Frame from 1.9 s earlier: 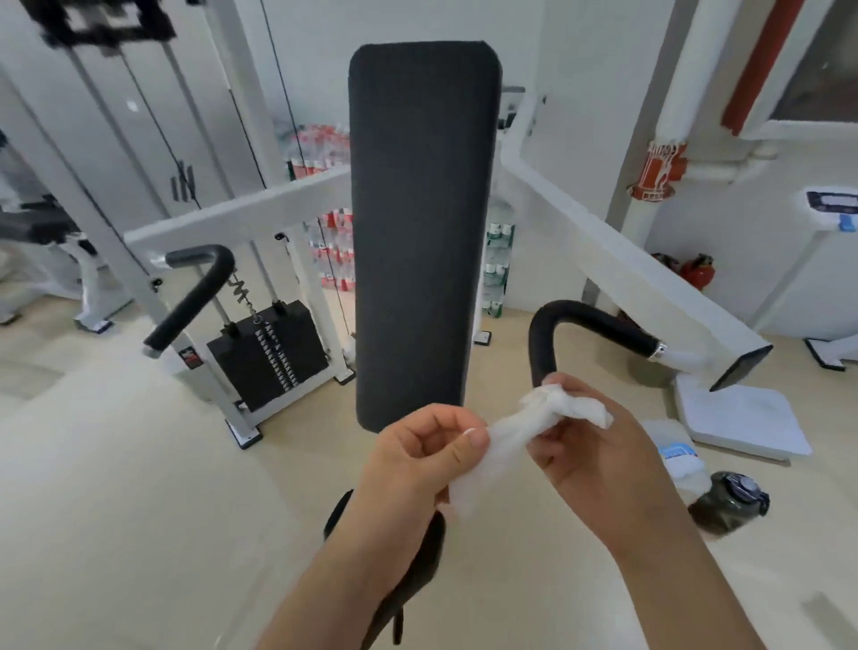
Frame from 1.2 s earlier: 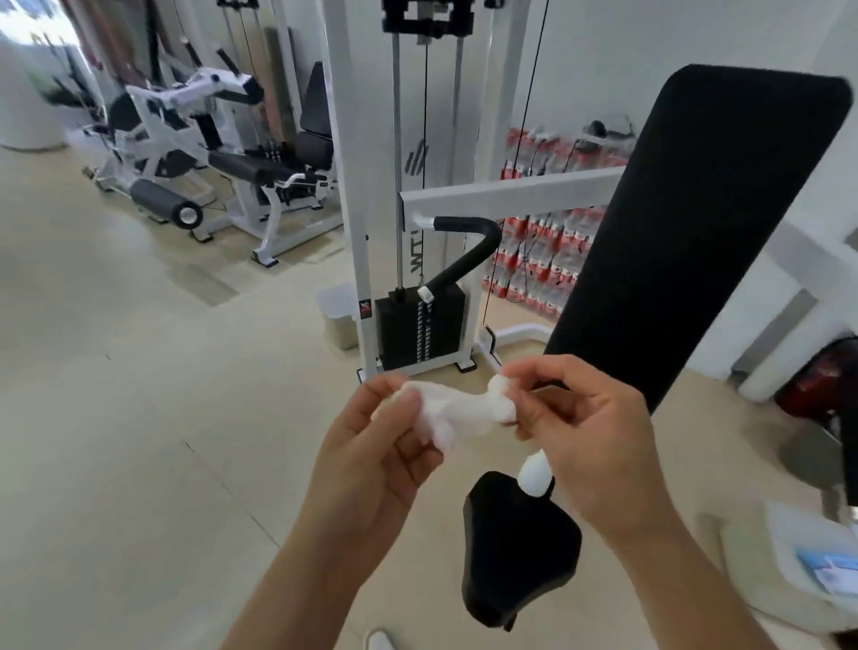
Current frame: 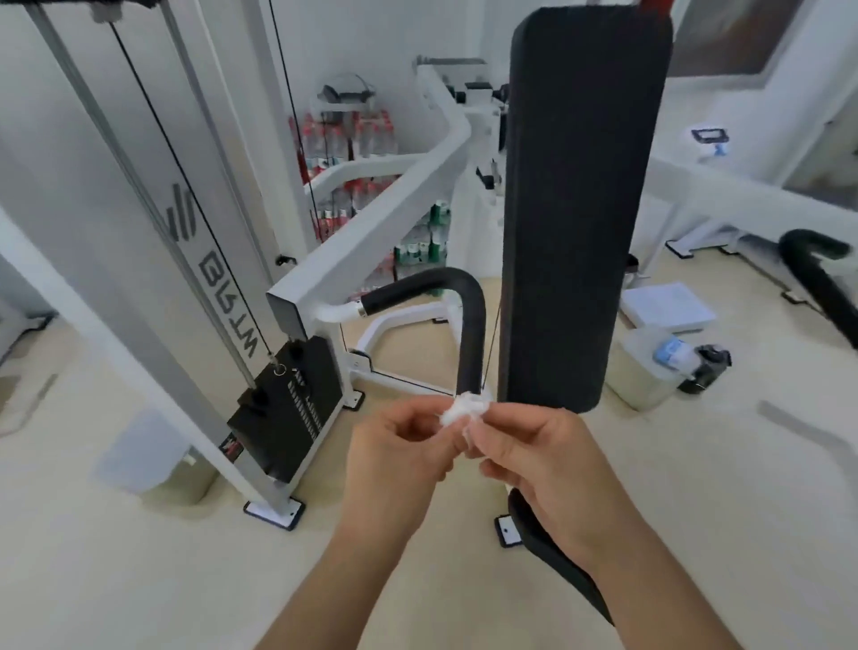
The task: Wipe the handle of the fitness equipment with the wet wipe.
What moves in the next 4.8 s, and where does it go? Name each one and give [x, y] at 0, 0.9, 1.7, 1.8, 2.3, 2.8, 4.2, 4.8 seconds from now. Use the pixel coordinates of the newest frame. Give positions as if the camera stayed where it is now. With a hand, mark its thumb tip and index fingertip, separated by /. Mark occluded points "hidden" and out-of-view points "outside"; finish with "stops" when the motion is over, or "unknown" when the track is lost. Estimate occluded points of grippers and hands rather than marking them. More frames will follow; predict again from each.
white wet wipe: [465, 409] [479, 420] [464, 370] [458, 393] [452, 390] [457, 393] [462, 373] [458, 368]
left hand: [471, 416]/[471, 409] [479, 432]/[485, 425] [463, 416]/[464, 412] [459, 418]/[463, 412] [456, 422]/[466, 416] [470, 413]/[463, 406] [470, 411]/[461, 408] [465, 403]/[461, 396]
right hand: [470, 426]/[449, 418] [474, 425]/[470, 431] [467, 370]/[468, 376] [456, 391]/[454, 398] [455, 411]/[461, 412] [467, 394]/[464, 386] [467, 377]/[462, 381] [461, 371]/[460, 372]

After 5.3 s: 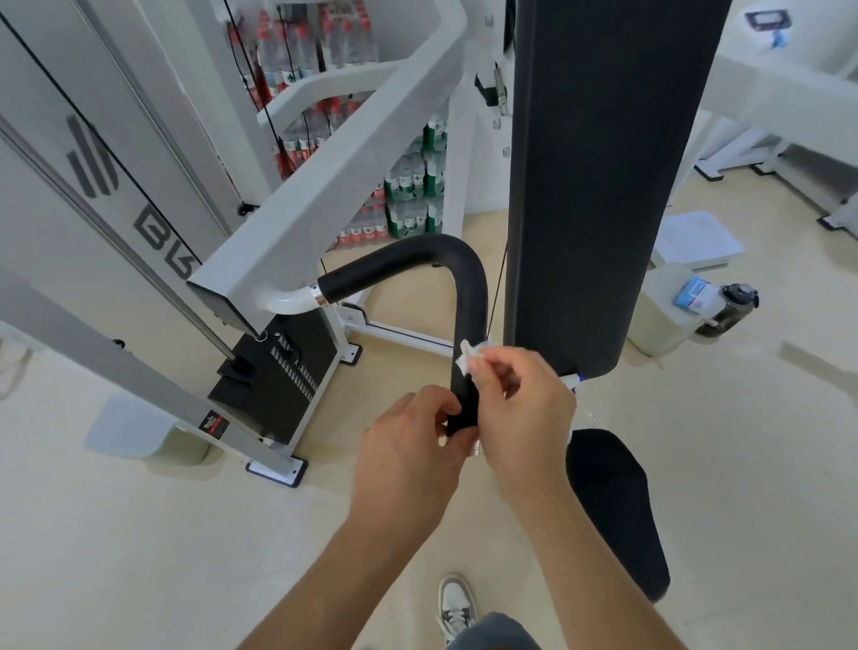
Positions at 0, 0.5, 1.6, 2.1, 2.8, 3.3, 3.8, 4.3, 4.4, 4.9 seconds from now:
white wet wipe: [469, 357] [486, 344] [451, 346] [465, 308] [484, 324] [454, 332] [456, 286] [451, 263] [444, 256] [460, 276]
left hand: [478, 423]/[462, 402] [482, 425]/[465, 404] [461, 422]/[468, 420] [474, 393]/[473, 378] [473, 393]/[473, 371] [472, 395]/[475, 370] [479, 390]/[470, 345] [479, 375]/[472, 336] [478, 366]/[471, 331] [484, 325]/[468, 304]
right hand: [476, 352]/[476, 349] [494, 341]/[488, 349] [453, 340]/[450, 350] [472, 305]/[468, 313] [489, 318]/[491, 318] [457, 339]/[459, 345] [467, 284]/[462, 285] [458, 257]/[454, 248] [454, 248]/[446, 239] [471, 272]/[465, 270]

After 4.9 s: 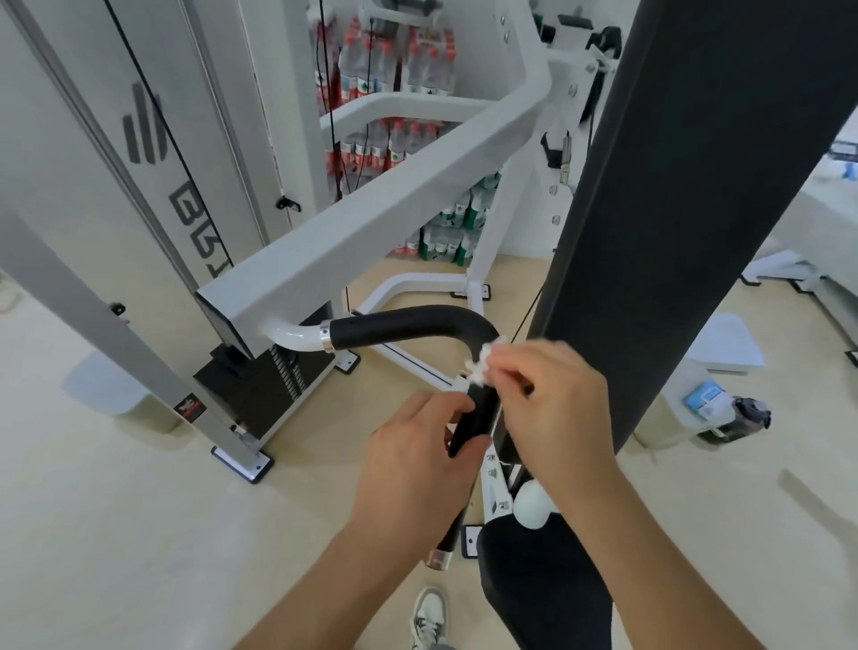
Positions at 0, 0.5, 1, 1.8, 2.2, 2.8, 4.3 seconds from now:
white wet wipe: [480, 365] [468, 347] [455, 321] [432, 318] [435, 323] [440, 330] [422, 304]
left hand: [492, 428]/[481, 397] [479, 396]/[485, 381] [494, 386]/[500, 361] [481, 418]/[484, 402] [438, 350]/[457, 315] [442, 417]/[468, 397] [417, 324]/[414, 314]
right hand: [493, 363]/[487, 361] [481, 341]/[474, 344] [464, 325]/[457, 327] [446, 312]/[441, 314] [452, 311]/[438, 296] [455, 327]/[449, 331] [456, 322]/[455, 278]

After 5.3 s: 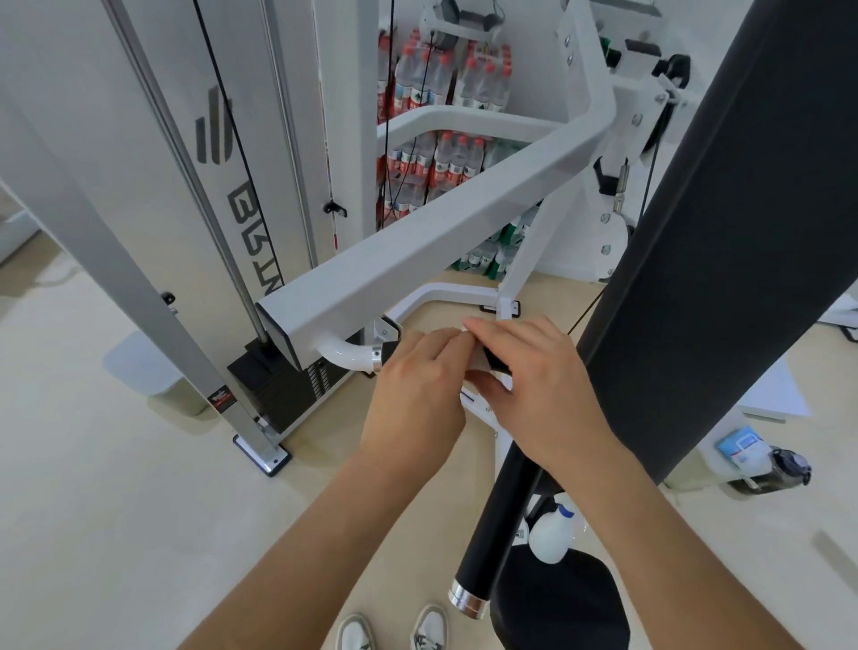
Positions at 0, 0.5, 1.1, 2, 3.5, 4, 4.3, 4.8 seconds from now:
white wet wipe: [473, 351] [446, 357] [399, 357] [405, 359] [427, 341] [389, 350] [385, 332] [438, 426]
left hand: [441, 379]/[471, 350] [520, 459]/[519, 449] [364, 390]/[374, 361] [399, 355]/[398, 353] [413, 332]/[417, 337] [374, 367]/[386, 356] [369, 351]/[377, 348] [422, 419]/[433, 408]
right hand: [471, 370]/[467, 321] [462, 352]/[451, 338] [417, 364]/[405, 356] [438, 369]/[404, 345] [531, 372]/[525, 348] [525, 386]/[530, 350] [527, 392]/[531, 353] [587, 422]/[565, 404]

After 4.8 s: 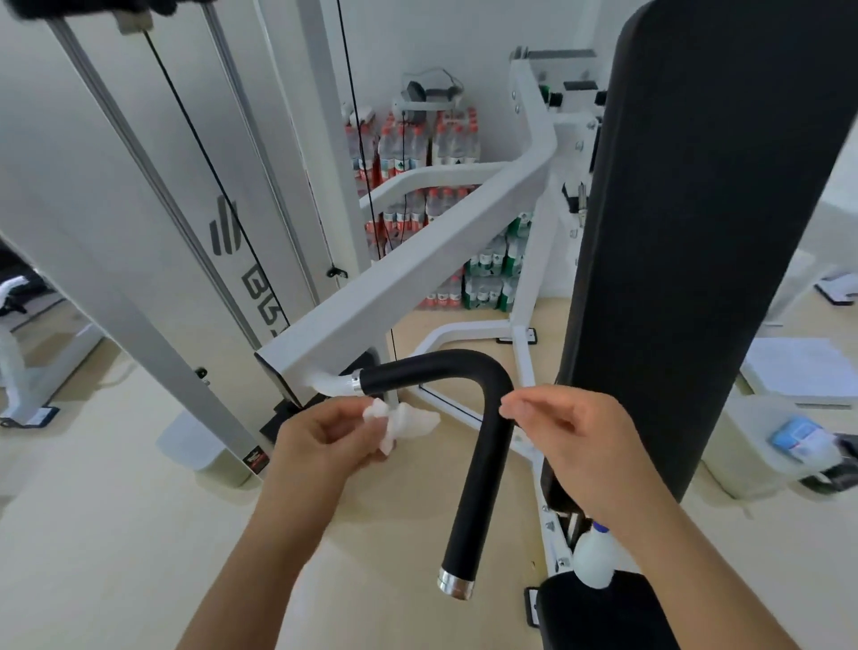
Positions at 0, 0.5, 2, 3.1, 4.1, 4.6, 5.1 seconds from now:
white wet wipe: [397, 423] [498, 602] outside outside outside outside outside
left hand: [383, 420]/[390, 409] [478, 566]/[482, 543] outside outside outside outside outside
right hand: [513, 398]/[497, 388] [499, 604]/[481, 577] outside outside outside outside outside

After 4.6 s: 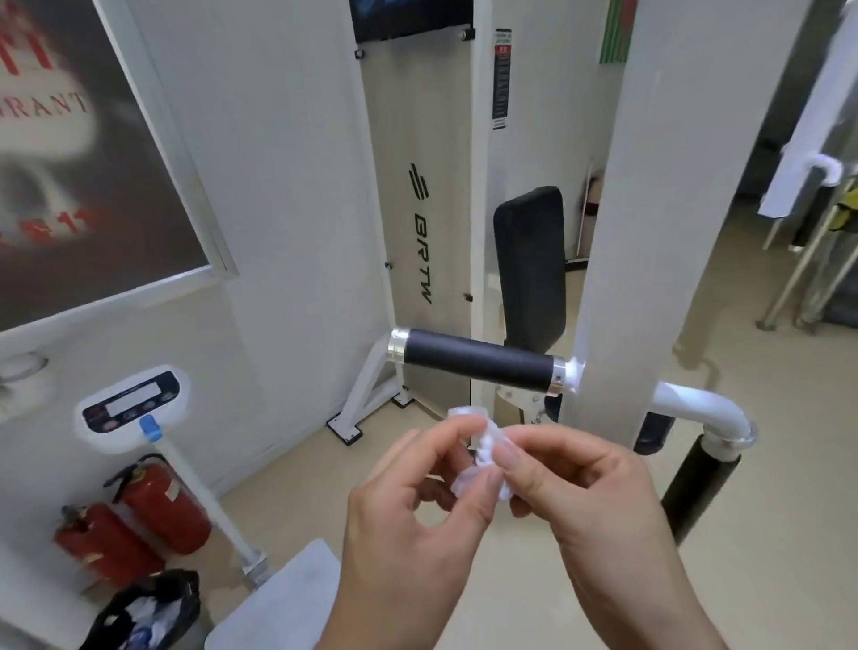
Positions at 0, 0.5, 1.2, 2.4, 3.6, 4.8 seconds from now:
white wet wipe: [480, 453] [397, 342] [426, 337] [410, 360] [439, 333] [521, 354]
left hand: [507, 479]/[507, 425] [379, 339]/[393, 337] [434, 305]/[417, 345] [409, 371]/[439, 292] [401, 348]/[416, 331] [537, 358]/[485, 368]
right hand: [491, 455]/[480, 443] [441, 407]/[439, 359] [432, 414]/[451, 353] [438, 362]/[434, 333] [464, 331]/[448, 345] [583, 392]/[619, 358]

